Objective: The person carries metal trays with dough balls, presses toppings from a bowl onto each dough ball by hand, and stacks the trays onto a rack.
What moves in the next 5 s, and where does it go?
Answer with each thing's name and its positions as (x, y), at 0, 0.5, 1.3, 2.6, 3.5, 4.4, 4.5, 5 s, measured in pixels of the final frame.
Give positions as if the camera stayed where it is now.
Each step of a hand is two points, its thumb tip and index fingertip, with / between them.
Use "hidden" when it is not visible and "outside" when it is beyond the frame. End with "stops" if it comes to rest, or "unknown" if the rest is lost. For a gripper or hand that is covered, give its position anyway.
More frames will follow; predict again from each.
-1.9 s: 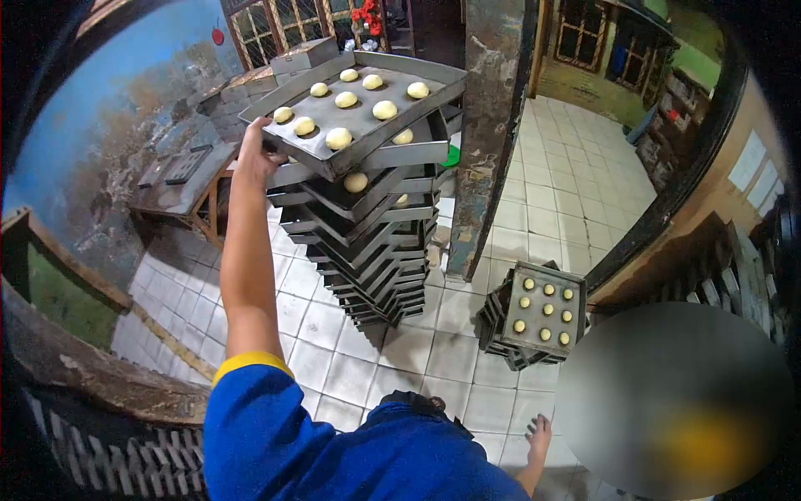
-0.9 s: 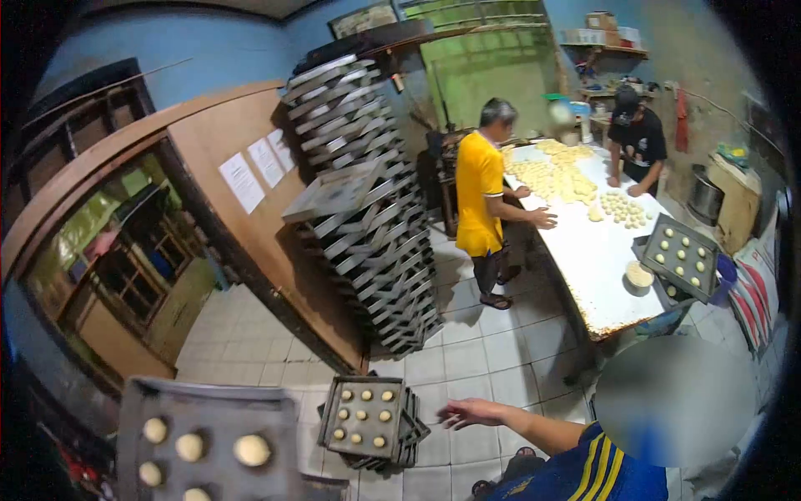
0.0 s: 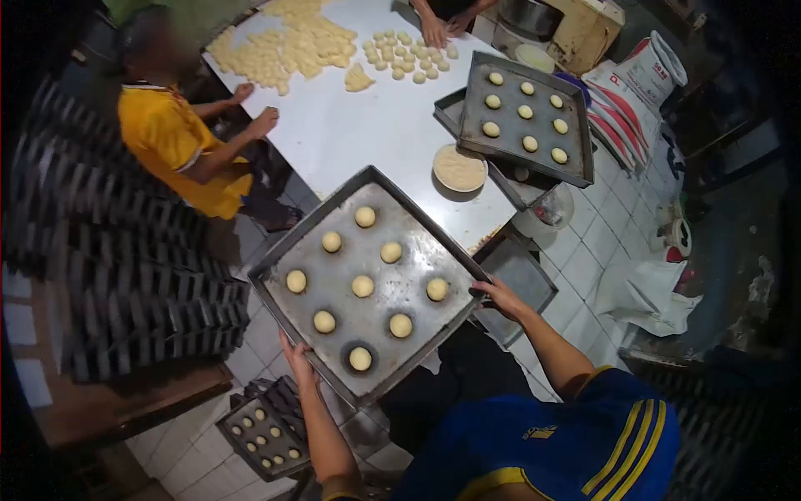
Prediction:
dark metal tray with nine dough balls: (365, 287) (376, 258) stops
left hand: (307, 348)/(283, 324) (315, 308)/(296, 293) stops
right hand: (473, 284)/(469, 282) (455, 184)/(461, 177) (446, 176)/(443, 169) (378, 190)/(373, 187) (430, 174)/(431, 166) (347, 206)/(348, 204) (343, 209)/(341, 208) (341, 228)/(334, 208)

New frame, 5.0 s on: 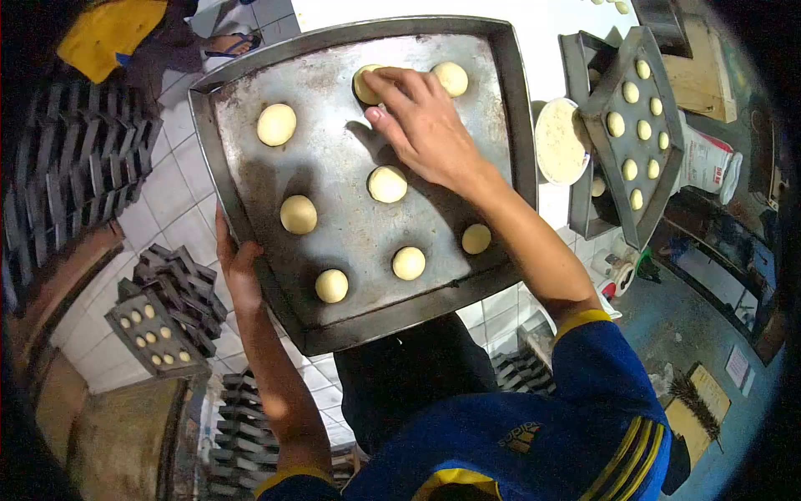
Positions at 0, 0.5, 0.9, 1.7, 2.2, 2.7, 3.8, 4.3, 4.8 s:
right hand: (367, 122)/(370, 72) (511, 102)/(518, 74) (560, 148)/(565, 141) (571, 152)/(570, 147) (476, 170)/(475, 161) (468, 185)/(474, 148) (568, 159)/(558, 155) (401, 203)/(392, 191) (394, 234)/(378, 185)

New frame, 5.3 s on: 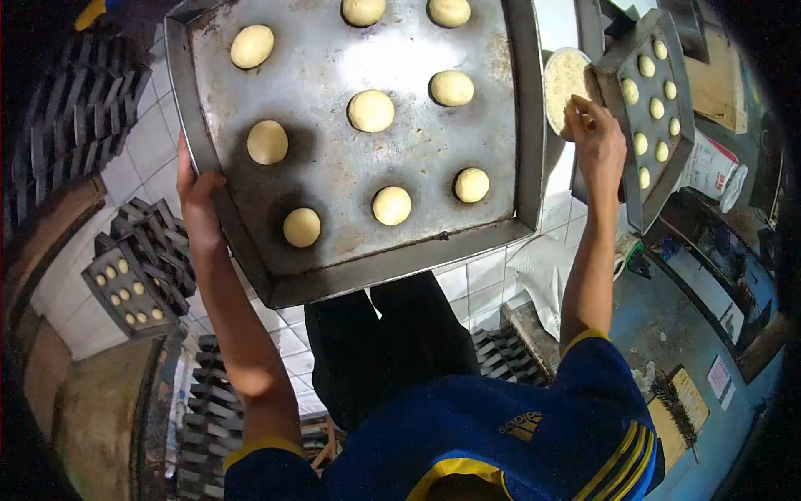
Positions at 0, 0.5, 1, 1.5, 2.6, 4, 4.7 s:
dark metal tray with nine dough balls: (367, 114) (364, 116) (350, 124) (335, 130) (374, 112) (351, 120) (365, 116)
left hand: (217, 175)/(201, 122) (202, 158)/(195, 122) (206, 161)/(197, 118) (204, 165)/(196, 119) (207, 157)/(196, 119) stops
right hand: (573, 111)/(578, 103) (593, 106)/(592, 100) (409, 123)/(406, 113) (270, 159)/(253, 145) (583, 118)/(585, 113) (235, 78)/(229, 39) (580, 103)/(586, 92)

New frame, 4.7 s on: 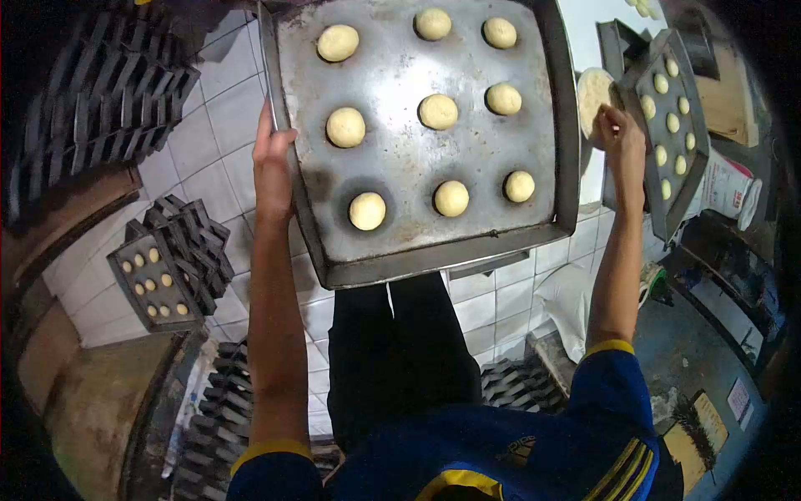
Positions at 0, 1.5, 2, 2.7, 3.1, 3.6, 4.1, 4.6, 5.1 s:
dark metal tray with nine dough balls: (432, 115) (399, 146) (410, 136) (435, 131) (434, 132) (437, 126) (443, 125) (451, 121) (449, 121)
right hand: (606, 114)/(610, 105) (377, 255)/(344, 218) (595, 118)/(604, 104) (567, 171)/(561, 159) (473, 223)/(456, 200) (530, 167)/(531, 128) (609, 115)/(615, 110) (544, 195)/(543, 186) (521, 206)/(538, 178)

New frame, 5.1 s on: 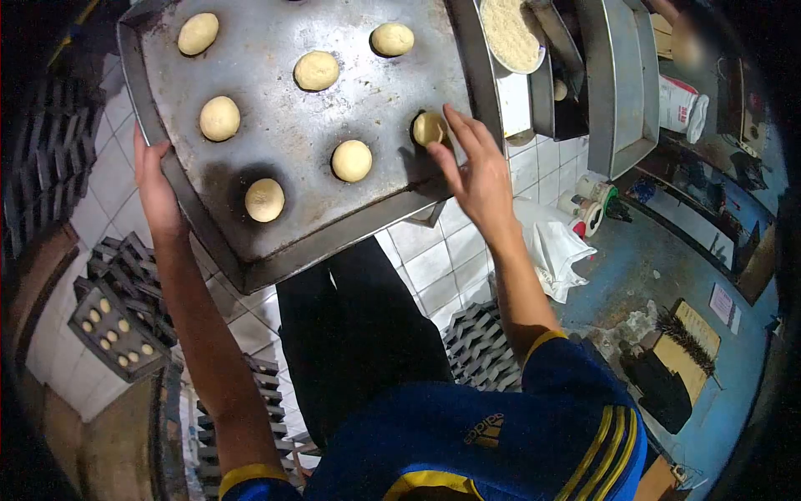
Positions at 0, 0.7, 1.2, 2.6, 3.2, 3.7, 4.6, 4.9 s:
dark metal tray with nine dough balls: (315, 75) (311, 81) (295, 108) (127, 198) (126, 190) stops
left hand: (159, 140)/(153, 111) (161, 141)/(149, 113) (169, 210)/(155, 178) (181, 238)/(174, 252) outside outside outside outside
right hand: (431, 150)/(446, 114) (433, 132)/(458, 86) (591, 133)/(565, 105) outside (529, 78)/(516, 67) (517, 65)/(497, 60) (679, 492)/outside unknown

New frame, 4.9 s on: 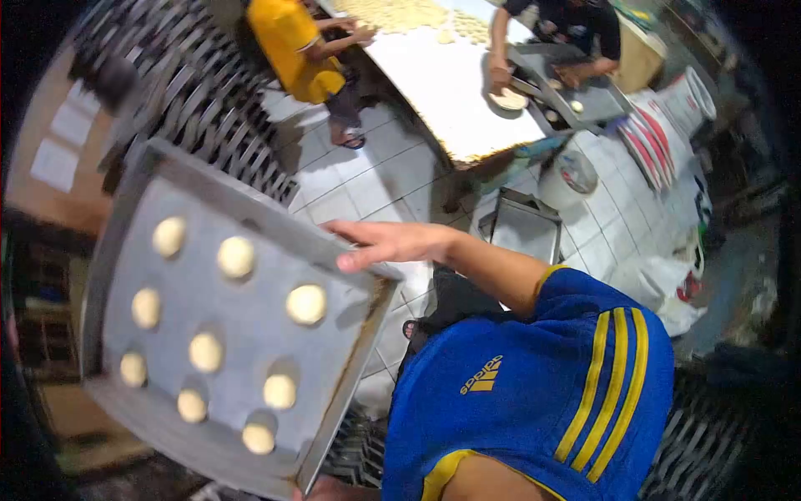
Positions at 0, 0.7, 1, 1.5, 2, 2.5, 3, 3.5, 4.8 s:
shiny metal tray with nine dough balls: (215, 341) (443, 123) (450, 121) (441, 142) (439, 155) (442, 159) stops
left hand: (282, 475)/(274, 460) (384, 207)/(383, 200) (401, 193)/(403, 192) (392, 162)/(400, 176) (382, 170)/(389, 181) (383, 177)/(389, 184) (385, 187)/(387, 193) stops
right hand: (344, 238)/(314, 240) (507, 140)/(504, 142) (507, 137)/(504, 137) (510, 95)/(512, 97) (496, 88)/(498, 88) (443, 118)/(441, 117) (441, 135)/(430, 125) (500, 92)/(501, 89) (427, 106)/(424, 103)

